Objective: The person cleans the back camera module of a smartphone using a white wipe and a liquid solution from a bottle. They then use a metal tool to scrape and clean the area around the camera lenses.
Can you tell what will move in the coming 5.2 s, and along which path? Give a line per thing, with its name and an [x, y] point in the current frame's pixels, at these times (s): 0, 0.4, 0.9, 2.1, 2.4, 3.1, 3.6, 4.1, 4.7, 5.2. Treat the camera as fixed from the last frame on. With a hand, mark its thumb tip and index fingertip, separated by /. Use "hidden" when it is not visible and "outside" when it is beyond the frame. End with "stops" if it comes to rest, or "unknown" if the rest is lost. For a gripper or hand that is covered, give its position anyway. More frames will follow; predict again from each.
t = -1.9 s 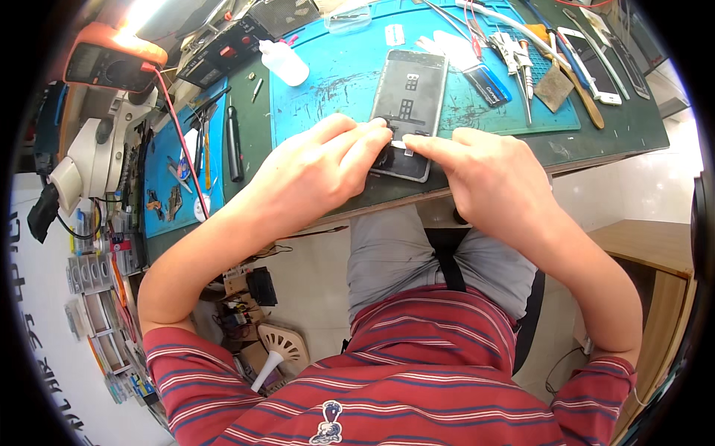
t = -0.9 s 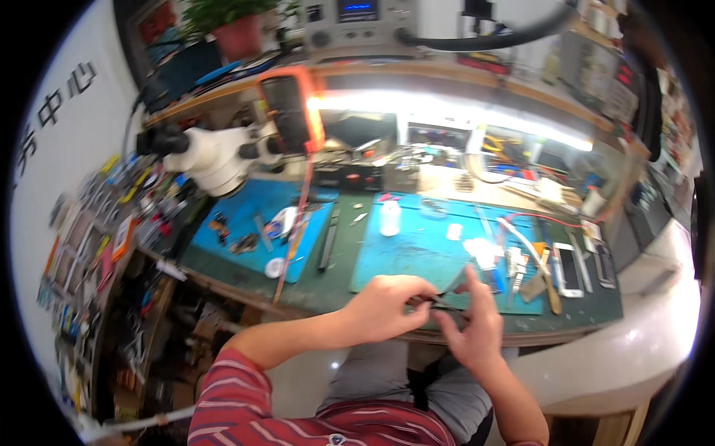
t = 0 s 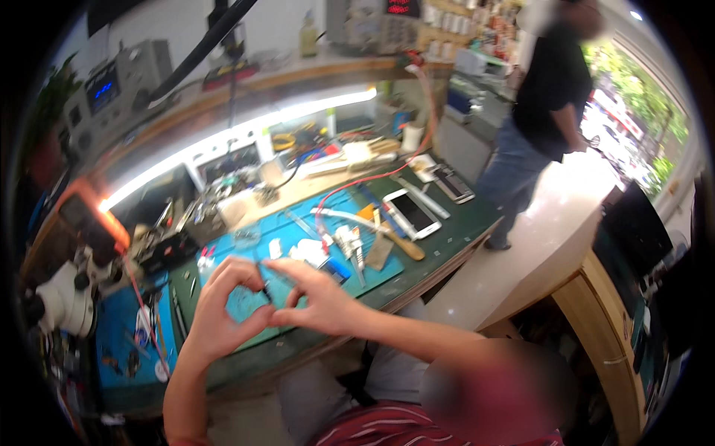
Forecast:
black phone back cover: [263, 281] [278, 287] [256, 270] [257, 287] [256, 290] [252, 295] [251, 296] [245, 301] [243, 301] [252, 307]
metal pry tool: [322, 289] [369, 270] [345, 274] [322, 231] [312, 221] [286, 231] [285, 277] [268, 247] [313, 301] [328, 288]
black camera lens cover: hidden hidden [263, 260] [260, 264] [260, 267] hidden hidden hidden hidden [255, 298]
left hand: [262, 311]/[253, 292] [294, 299]/[279, 274] [276, 273]/[249, 254] [256, 273]/[246, 267] [257, 280]/[245, 271] [243, 288]/[231, 283] [244, 290]/[235, 284] [236, 297]/[232, 290] [237, 306]/[235, 295] [240, 308]/[237, 298]
right hand: [269, 323]/[264, 263] [366, 261]/[358, 226] [314, 278]/[300, 261] [273, 248]/[279, 252] [270, 245]/[277, 255] [254, 261]/[262, 261] [250, 291]/[257, 281] [243, 282]/[255, 275] [259, 308]/[261, 302] [262, 304]/[264, 298]

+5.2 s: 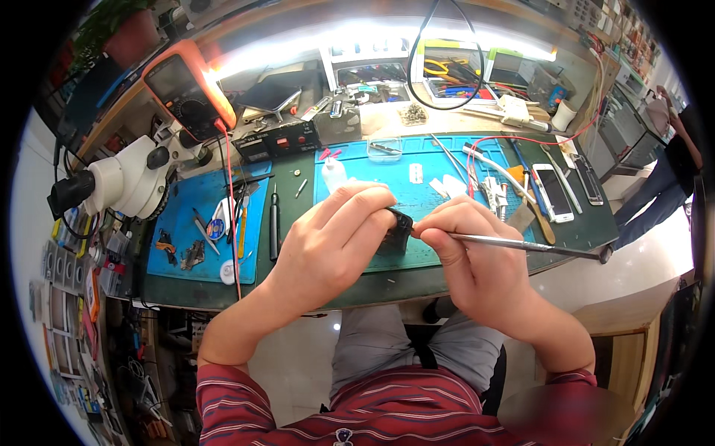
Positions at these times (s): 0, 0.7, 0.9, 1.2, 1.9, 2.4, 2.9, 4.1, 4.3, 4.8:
black phone back cover: [394, 232] [399, 215] [399, 214] [398, 212] [399, 213] [395, 210] [395, 213] [392, 205] [394, 203] [387, 202]
metal pry tool: [508, 243] [507, 227] [507, 186] [502, 160] [500, 147] [491, 144] [496, 155] [487, 163] [495, 170] [435, 170]
black camera lens cover: [402, 223] [410, 197] [410, 194] [410, 189] [412, 189] [408, 184] [404, 193] [397, 208] [397, 214] [403, 211]
left hand: [376, 229]/[382, 217] [390, 205]/[392, 192] [390, 202]/[394, 188] [387, 195]/[392, 184] [383, 195]/[390, 185] [384, 197]/[390, 184] [380, 200]/[385, 191] [376, 195]/[378, 194] [377, 201]/[377, 198] [385, 206]/[382, 209]
right hand: [420, 235]/[426, 229] [432, 208]/[432, 204] [434, 192]/[439, 192] [436, 177]/[439, 180] [431, 169]/[435, 178] [426, 166]/[433, 170] [430, 174]/[433, 186] [442, 171]/[432, 182] [465, 169]/[444, 177] [415, 197]/[414, 192]

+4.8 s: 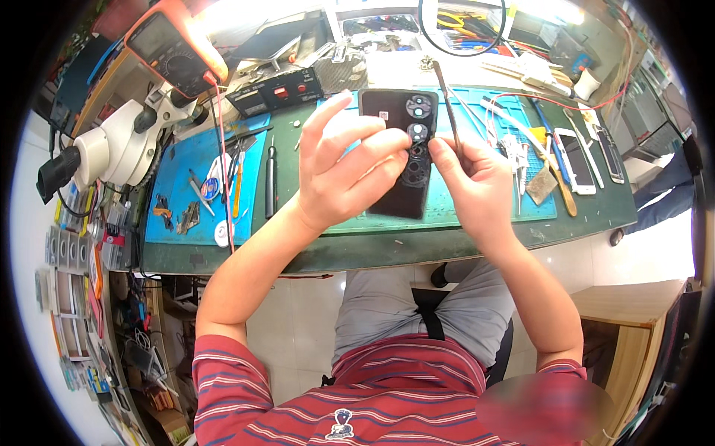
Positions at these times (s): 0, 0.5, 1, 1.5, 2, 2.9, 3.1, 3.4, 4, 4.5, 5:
black phone back cover: [397, 154] [433, 194] [433, 214] [433, 214] [433, 214] [433, 214] [433, 214] [433, 214] [427, 206] [405, 200] [404, 191]
metal pry tool: [451, 120] [469, 155] [430, 239] [453, 259] [525, 157] [520, 148] [505, 164] [470, 167] [462, 186] [464, 188] [543, 157]
black camera lens cover: [414, 164] [404, 214] [410, 253] [433, 270] [515, 170] [506, 169] stops
left hand: [394, 157]/[390, 160] [383, 206]/[385, 206] [408, 274]/[411, 255] [421, 265]/[428, 266] [389, 209]/[399, 180] [403, 171]/[400, 166] [402, 169]/[400, 164] [388, 166]/[398, 152] [399, 238]/[424, 161] [364, 239]/[370, 167] [371, 233]/[361, 161]
right hand: [428, 149]/[426, 145] [448, 162]/[445, 162] [424, 261]/[426, 243] [436, 281]/[438, 263] [521, 172]/[519, 169] [520, 164]/[519, 154] [509, 180]/[504, 168] [490, 186]/[483, 169] [520, 191]/[523, 180] [491, 222]/[489, 202] [545, 184]/[546, 178]

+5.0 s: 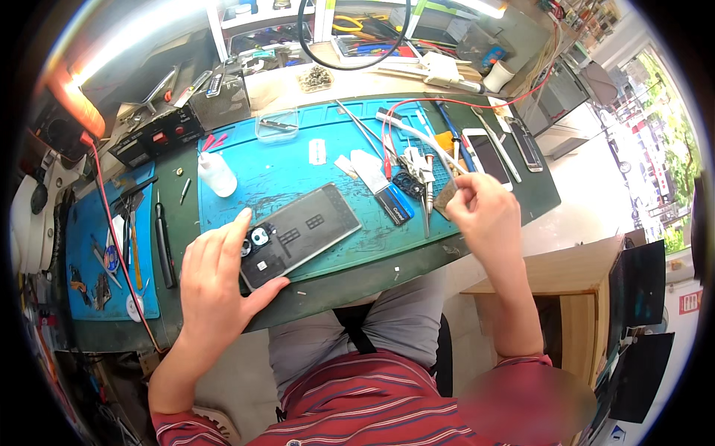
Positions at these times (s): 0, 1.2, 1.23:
metal pry tool: [452, 167] [471, 193] [473, 200]
left hand: [275, 279]/[246, 210] [233, 311]/[223, 292] [230, 307]/[220, 290]
right hand: [457, 194]/[457, 186] [478, 186]/[480, 183] [459, 195]/[462, 191]

